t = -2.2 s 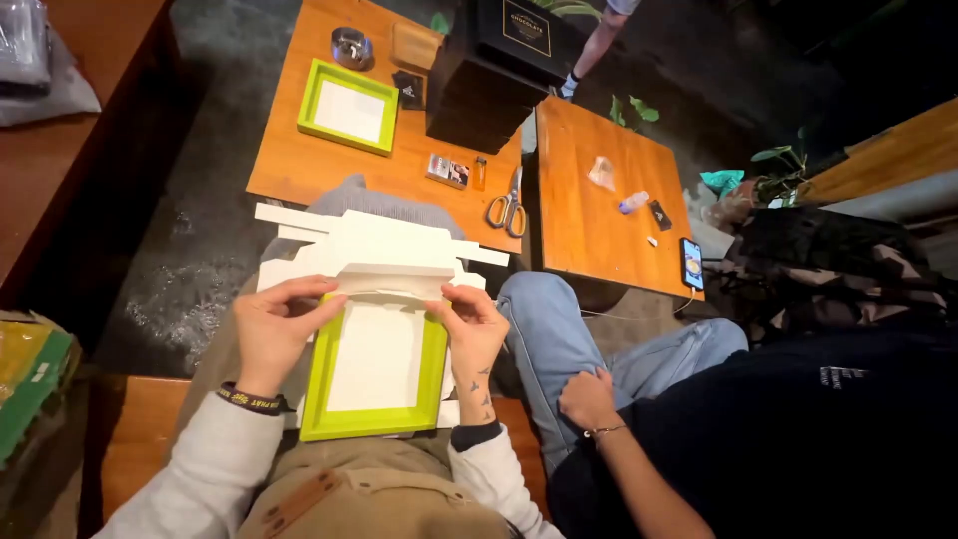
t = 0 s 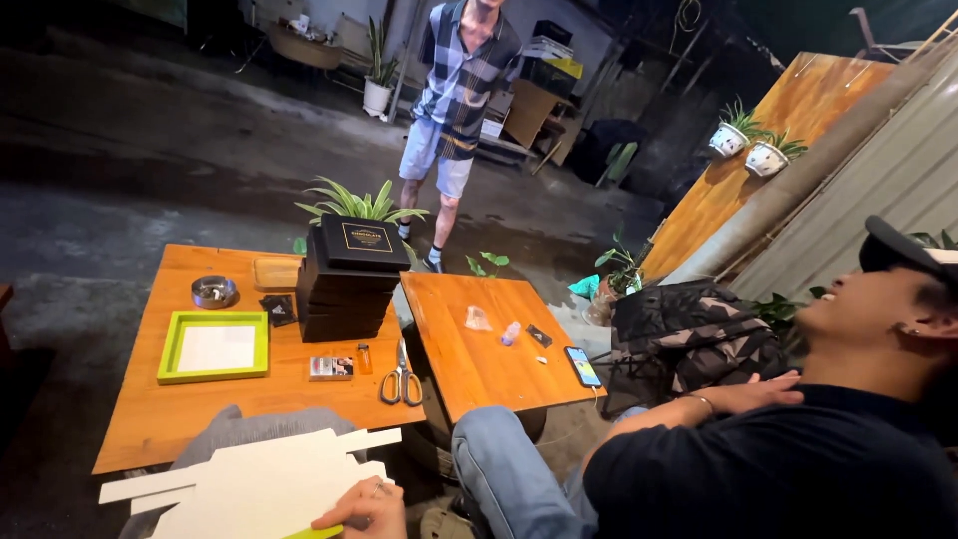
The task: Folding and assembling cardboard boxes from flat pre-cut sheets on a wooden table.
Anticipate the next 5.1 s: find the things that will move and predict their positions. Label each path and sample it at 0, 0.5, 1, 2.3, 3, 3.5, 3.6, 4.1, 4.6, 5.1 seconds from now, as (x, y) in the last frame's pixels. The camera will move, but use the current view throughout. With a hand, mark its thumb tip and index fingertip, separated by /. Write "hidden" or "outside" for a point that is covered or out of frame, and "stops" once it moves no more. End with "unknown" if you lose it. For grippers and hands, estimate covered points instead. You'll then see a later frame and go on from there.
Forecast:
green cardboard box tray: (316, 533) outside outside outside outside outside stops

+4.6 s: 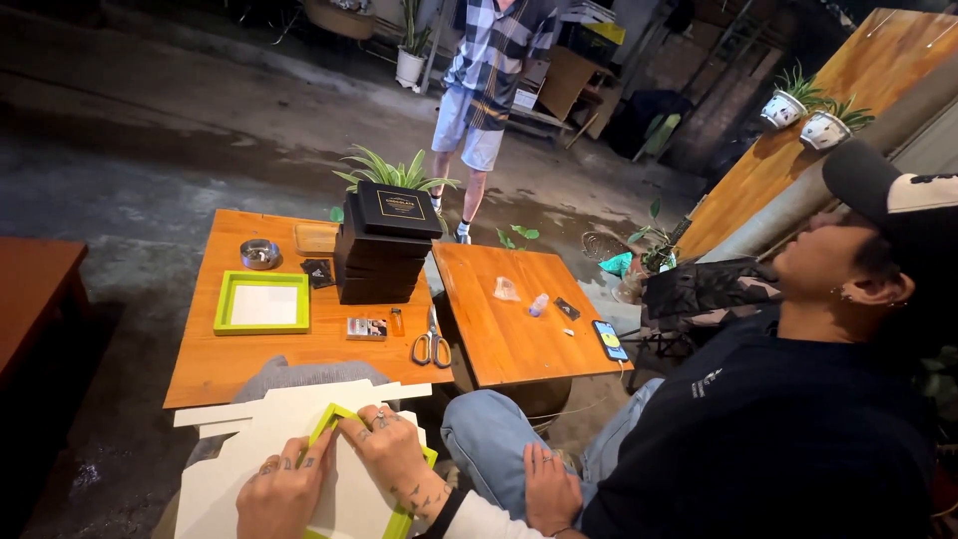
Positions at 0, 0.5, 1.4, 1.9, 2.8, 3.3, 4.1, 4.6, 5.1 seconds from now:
green cardboard box tray: (344, 491) (345, 492) (302, 489) (314, 500) (319, 509) (323, 496) (323, 494) (316, 527) (317, 529)
left hand: (329, 436)/(326, 434) (320, 435)/(322, 428) (300, 433)/(296, 402) (305, 443)/(308, 421) (305, 451)/(314, 451) (305, 452)/(316, 445) (298, 461)/(308, 432) (299, 471)/(305, 450) (319, 453)/(300, 450)
right hand: (351, 423)/(345, 423) (345, 416)/(343, 408) (352, 468)/(374, 467) (328, 439)/(334, 435) (338, 449)/(334, 452) (331, 448)/(329, 444) (334, 445)/(339, 443) (330, 467)/(324, 454) (350, 466)/(347, 444)

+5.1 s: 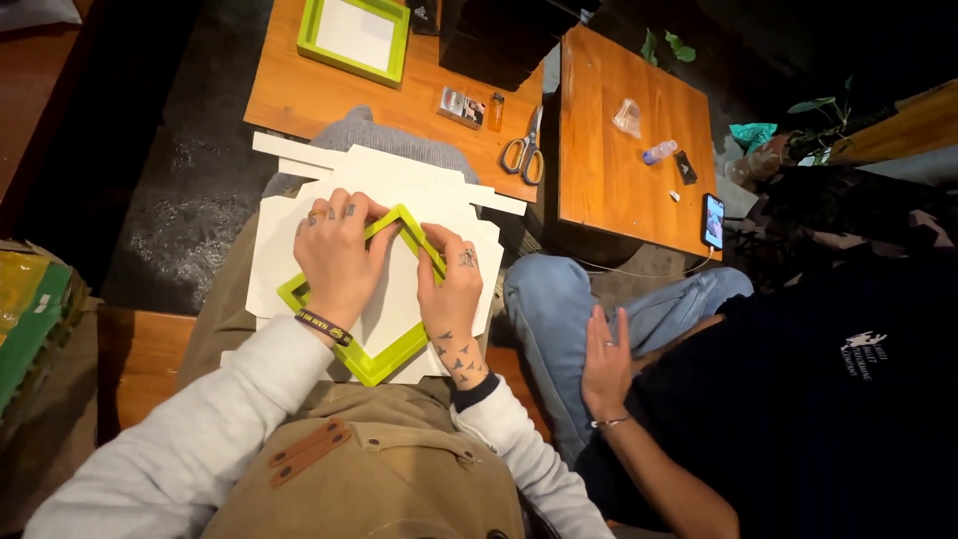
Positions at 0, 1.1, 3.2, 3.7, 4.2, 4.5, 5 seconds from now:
green cardboard box tray: (380, 296) (377, 221) (429, 261) (419, 293) (397, 283) (381, 271) (400, 249)
left hand: (394, 225)/(377, 215) (299, 209)/(296, 198) (386, 248)/(337, 199) (421, 244)/(435, 228) (385, 231)/(408, 207) (347, 208)/(381, 177) (349, 221)/(317, 153)
right hand: (423, 250)/(426, 229) (462, 249)/(449, 225) unknown

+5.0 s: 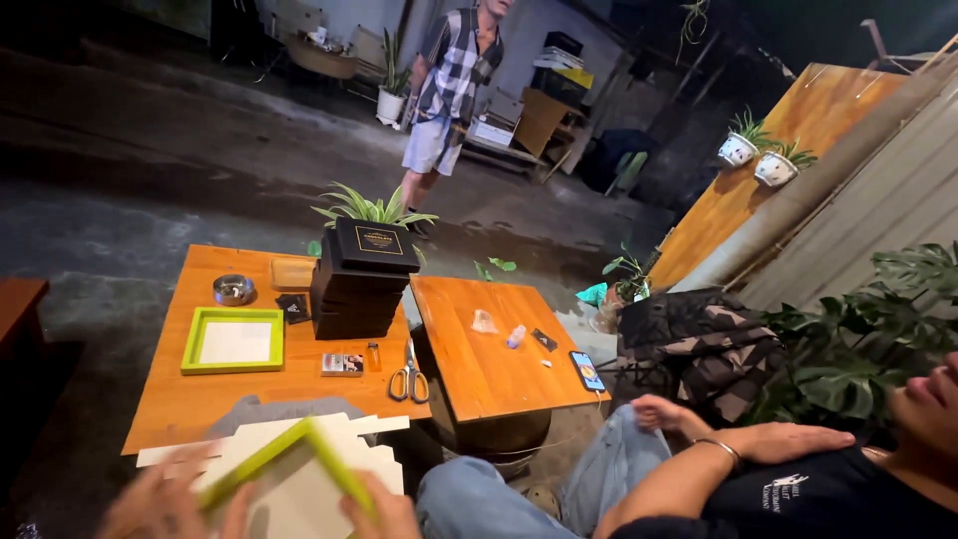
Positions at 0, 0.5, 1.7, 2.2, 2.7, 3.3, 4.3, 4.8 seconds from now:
green cardboard box tray: (292, 497) (281, 487) (322, 491) (312, 482) (230, 405) (229, 333) stops
flat pre-cut cardboard sheet: (284, 502) (284, 502) (284, 502) (284, 502) (284, 502) (284, 502) (291, 426) (277, 507)
left hand: (237, 488)/(202, 439) (198, 485)/(199, 445) (246, 495)/(266, 508) (236, 498)/(218, 464) (157, 434)/(129, 407) (188, 330)/(174, 320) (269, 477)/(265, 410) (277, 493)/(278, 426)
right hand: (346, 503)/(344, 474) (354, 494)/(342, 474) (387, 458)/(390, 428) (366, 466)/(379, 426) (369, 462)/(387, 420) (420, 420)/(405, 409) (324, 450)/(335, 397) (328, 465)/(340, 431)

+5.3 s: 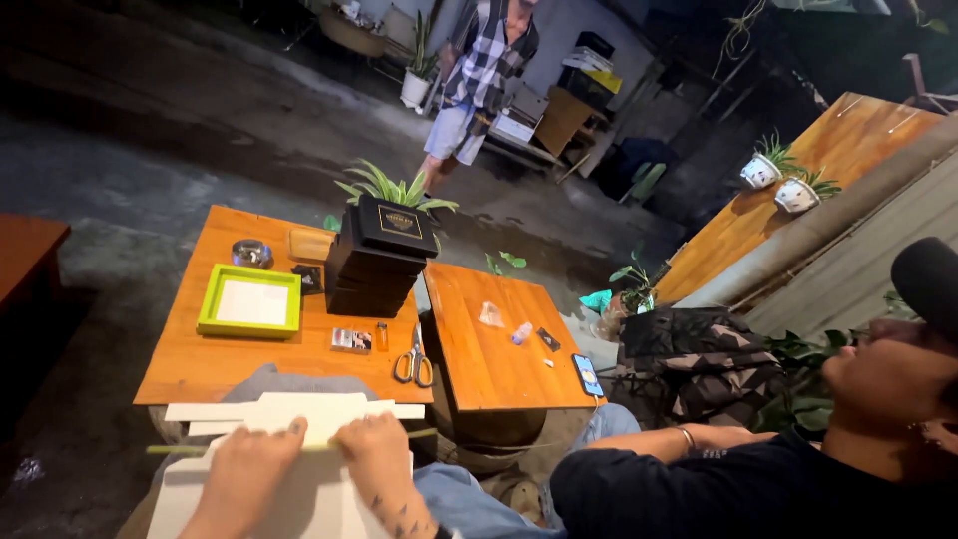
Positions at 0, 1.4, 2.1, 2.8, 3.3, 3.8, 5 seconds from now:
flat pre-cut cardboard sheet: (299, 502) (314, 476) (305, 480) (292, 487) (296, 516) (302, 502) (289, 511)
left hand: (273, 457)/(294, 427) (296, 432)/(292, 432) (289, 429)/(293, 427) unknown
right hand: (344, 445)/(337, 447) (344, 432)/(340, 430) (346, 421)/(331, 420) (323, 464)/(328, 415) (331, 447)/(335, 427) (323, 418)/(328, 416) (316, 449)/(327, 413)

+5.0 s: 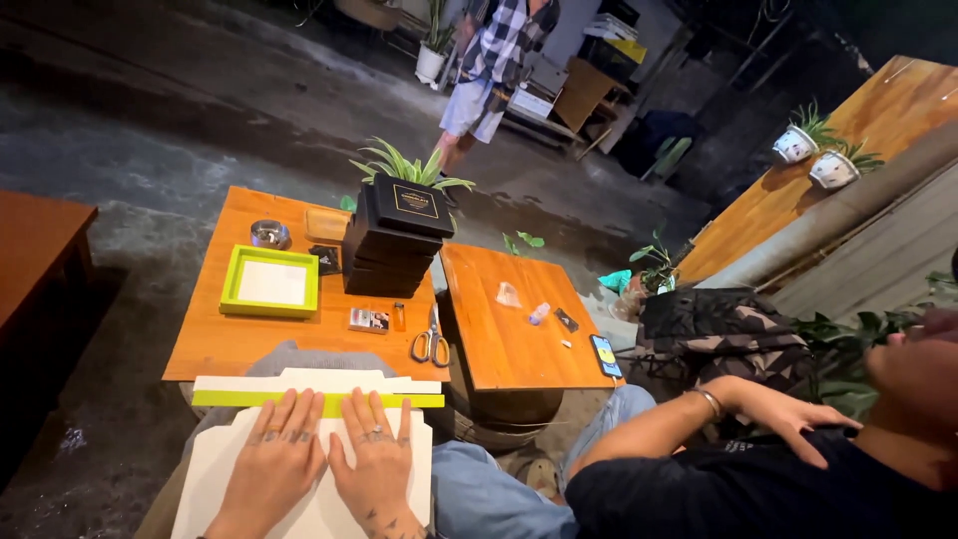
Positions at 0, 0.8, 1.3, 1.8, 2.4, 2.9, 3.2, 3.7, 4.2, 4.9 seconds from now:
flat pre-cut cardboard sheet: (311, 487) (317, 497) (321, 490) (332, 490) (329, 480) (335, 459) (340, 435) (345, 452) (340, 476) (321, 512)
left hand: (317, 437)/(320, 395) (322, 419)/(322, 411) (334, 401)/(326, 403) (323, 403)/(285, 346) (338, 380)/(326, 375) (292, 392)/(282, 375) (261, 386)/(276, 366) (278, 422)/(275, 395) (321, 406)/(329, 346) (312, 429)/(327, 412)
right hand: (335, 430)/(345, 395) (348, 424)/(355, 410) (341, 399)/(350, 402) (382, 404)/(448, 339) (429, 445)/(475, 395) (409, 389)/(417, 367) (395, 358)/(403, 329) (384, 361)/(378, 330) (351, 401)/(341, 361) (350, 412)/(342, 408)

